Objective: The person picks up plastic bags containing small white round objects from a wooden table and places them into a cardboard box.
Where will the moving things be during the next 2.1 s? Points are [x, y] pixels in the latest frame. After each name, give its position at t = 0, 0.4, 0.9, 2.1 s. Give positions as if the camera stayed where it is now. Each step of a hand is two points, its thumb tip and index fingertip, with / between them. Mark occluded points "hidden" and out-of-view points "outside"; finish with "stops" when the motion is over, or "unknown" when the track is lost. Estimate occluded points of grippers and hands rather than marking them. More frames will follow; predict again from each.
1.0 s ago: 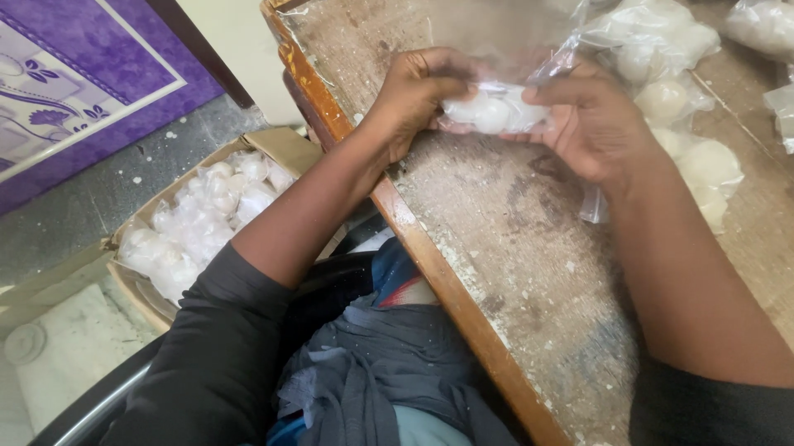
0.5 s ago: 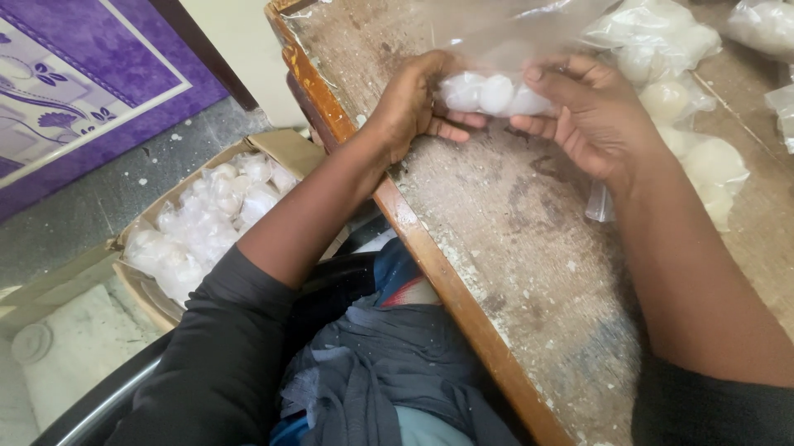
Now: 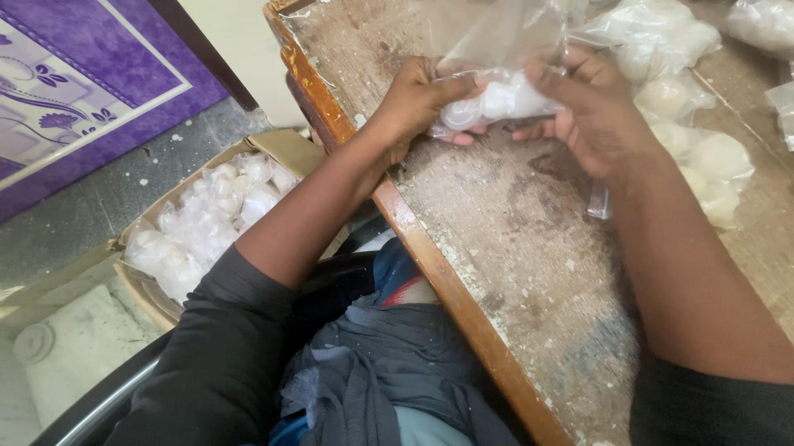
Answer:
clear plastic bag of small white balls: [500, 97] [491, 105] [506, 90] [400, 83]
left hand: [479, 81]/[487, 80] [476, 73]/[488, 69] [483, 99]/[485, 69] [381, 54]/[386, 49]
right hand: [532, 58]/[522, 60] [522, 82]/[509, 73] [529, 67]/[522, 62] [420, 111]/[425, 74]

